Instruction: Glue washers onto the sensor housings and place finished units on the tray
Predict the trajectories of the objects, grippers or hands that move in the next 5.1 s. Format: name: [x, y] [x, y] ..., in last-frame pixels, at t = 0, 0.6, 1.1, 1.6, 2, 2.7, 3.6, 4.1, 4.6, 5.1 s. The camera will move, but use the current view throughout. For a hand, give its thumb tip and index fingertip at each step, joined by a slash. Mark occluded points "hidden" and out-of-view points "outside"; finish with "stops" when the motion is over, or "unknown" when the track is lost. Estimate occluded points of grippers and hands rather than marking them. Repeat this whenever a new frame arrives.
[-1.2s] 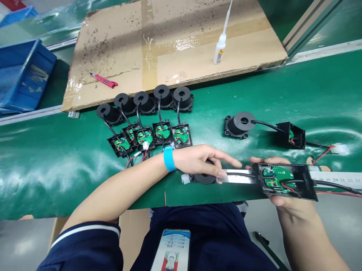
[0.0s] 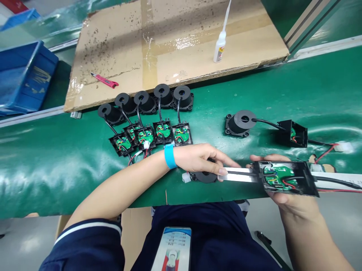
steel ruler: [320, 179] [345, 165] [322, 168] [325, 172] [323, 174] [316, 174] outside [339, 183] outside outside
black sensor housing with wired circuit box: [286, 178] [290, 173] [289, 175] [290, 178] [289, 179] [289, 179] [312, 135] [300, 128] stops
black sensor housing with wired circuit box: [182, 135] [182, 135] [182, 135] [182, 135] [182, 135] [182, 135] [182, 135] [182, 138] [206, 127] [283, 156]
left hand: [228, 175]/[242, 168] [239, 176]/[241, 173] [234, 173]/[237, 175] [233, 177]/[237, 178] [233, 177]/[235, 179] [232, 177]/[235, 179] [243, 137]/[255, 121] [181, 129]/[190, 132] [199, 133]/[218, 118] [274, 168]/[279, 138]
right hand: [276, 194]/[267, 155] [252, 168]/[265, 151] [248, 169]/[260, 153] [247, 171]/[260, 155] [265, 192]/[269, 157] [273, 192]/[268, 158] [312, 151]/[299, 156] [310, 180]/[299, 172] [309, 158]/[290, 150] [308, 163]/[294, 144]

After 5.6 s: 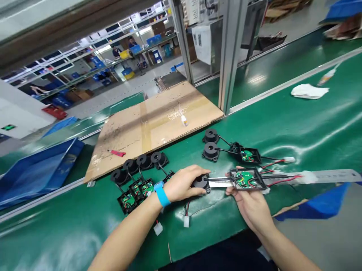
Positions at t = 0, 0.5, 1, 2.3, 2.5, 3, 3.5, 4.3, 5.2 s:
steel ruler: [283, 179] [272, 179] [265, 175] [264, 181] [264, 181] [249, 174] [249, 178] [252, 180] [249, 184]
black sensor housing with wired circuit box: [247, 179] [246, 185] [244, 190] [243, 197] [243, 198] [238, 189] [239, 195] [239, 199] [234, 193]
left hand: [209, 197]/[211, 173] [218, 186]/[223, 189] [215, 195]/[222, 200] [214, 210]/[218, 211] [214, 210]/[218, 210] [216, 203]/[218, 205] [212, 207]/[216, 200] [212, 208]/[213, 211] [212, 208]/[215, 212]
right hand: [235, 182]/[234, 169] [230, 191]/[234, 171] [229, 206]/[233, 181] [232, 196]/[234, 184] [233, 195]/[234, 185] [225, 199]/[226, 181] [224, 205]/[224, 186] [227, 215]/[226, 186] [233, 213]/[226, 184]

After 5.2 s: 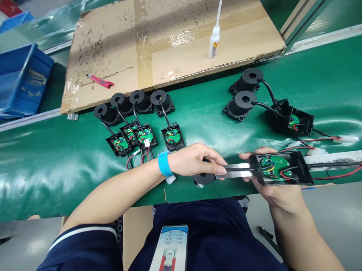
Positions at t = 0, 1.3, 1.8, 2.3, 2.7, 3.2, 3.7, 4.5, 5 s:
steel ruler: [316, 161] [316, 162] [317, 160] [314, 161] [307, 161] [309, 162] [320, 165] [314, 164] [311, 167]
right hand: [264, 188]/[257, 152] [259, 190]/[255, 153] [242, 166]/[243, 150] [243, 173]/[246, 146] [277, 176]/[256, 148] [274, 176]/[257, 150] [275, 178]/[259, 150] [280, 182]/[255, 148] [278, 181]/[253, 149]

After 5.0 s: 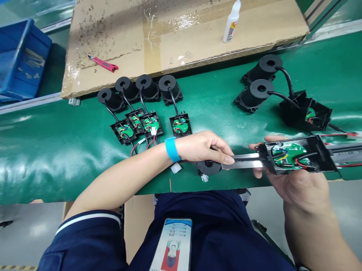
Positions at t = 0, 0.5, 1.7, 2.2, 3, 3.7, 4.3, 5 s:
steel ruler: [339, 156] [335, 154] [336, 153] [339, 153] [338, 154] [348, 154] [342, 161] [318, 164]
black sensor housing with wired circuit box: [299, 155] [296, 155] [295, 157] [295, 157] [294, 158] [300, 153] [309, 120] [309, 120]
black sensor housing with wired circuit box: [180, 126] [180, 126] [180, 126] [180, 126] [180, 126] [180, 126] [180, 126] [214, 128]
left hand: [235, 164]/[232, 167] [236, 165]/[232, 168] [238, 166]/[234, 167] [238, 166]/[234, 167] [237, 166]/[234, 166] [216, 172]/[229, 148] [224, 86]/[251, 75] [204, 139]/[211, 114]
right hand: [299, 171]/[269, 139] [297, 169]/[267, 138] [288, 174]/[266, 142] [288, 175]/[265, 142] [288, 176]/[265, 142] [290, 162]/[283, 130] [310, 155]/[293, 150] [303, 155]/[294, 147]

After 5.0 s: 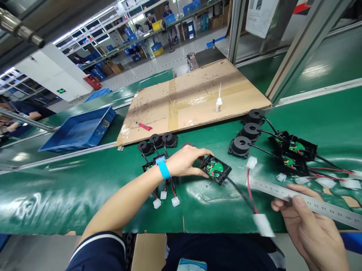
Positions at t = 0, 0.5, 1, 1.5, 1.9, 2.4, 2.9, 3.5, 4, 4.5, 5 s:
steel ruler: [308, 203] [316, 168] [314, 163] [303, 161] [291, 173] [278, 183] [273, 186] [275, 186] [270, 191] stops
black sensor housing with wired circuit box: [215, 169] [250, 184] [248, 178] [250, 190] [251, 191] [252, 196] [249, 197] [249, 200] [245, 198] stops
left hand: [209, 178]/[213, 158] [245, 186]/[237, 170] [229, 184]/[229, 158] [230, 184]/[234, 181] [233, 201]/[224, 199] [218, 195]/[224, 202] [214, 203]/[215, 210] [215, 212]/[215, 211] stops
right hand: [290, 194]/[287, 186] [264, 190]/[261, 172] [262, 182]/[257, 168] [270, 174]/[258, 168] [251, 200]/[252, 170] [240, 213]/[248, 179] [241, 216]/[246, 176] [246, 221]/[245, 181] [253, 217]/[249, 185] [250, 216]/[249, 185] [247, 217]/[245, 187]

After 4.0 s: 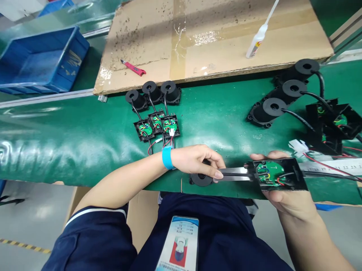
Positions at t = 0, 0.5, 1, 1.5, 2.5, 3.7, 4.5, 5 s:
steel ruler: [311, 169] [308, 169] [308, 170] [309, 169] [309, 173] [288, 177] [298, 179] [295, 177]
black sensor housing with wired circuit box: [277, 174] [277, 174] [276, 174] [277, 174] [278, 178] [272, 179] [272, 183] [268, 181]
left hand: [223, 180]/[221, 180] [223, 180]/[222, 180] [223, 180]/[222, 181] [223, 180]/[222, 181] [224, 180]/[222, 180] [221, 183]/[215, 182] [219, 184]/[216, 182] [217, 185]/[216, 182]
right hand: [272, 192]/[268, 157] [268, 190]/[267, 157] [267, 192]/[266, 159] [265, 193]/[265, 159] [254, 196]/[257, 157] [229, 180]/[244, 159] [249, 198]/[249, 161] [252, 198]/[248, 164]

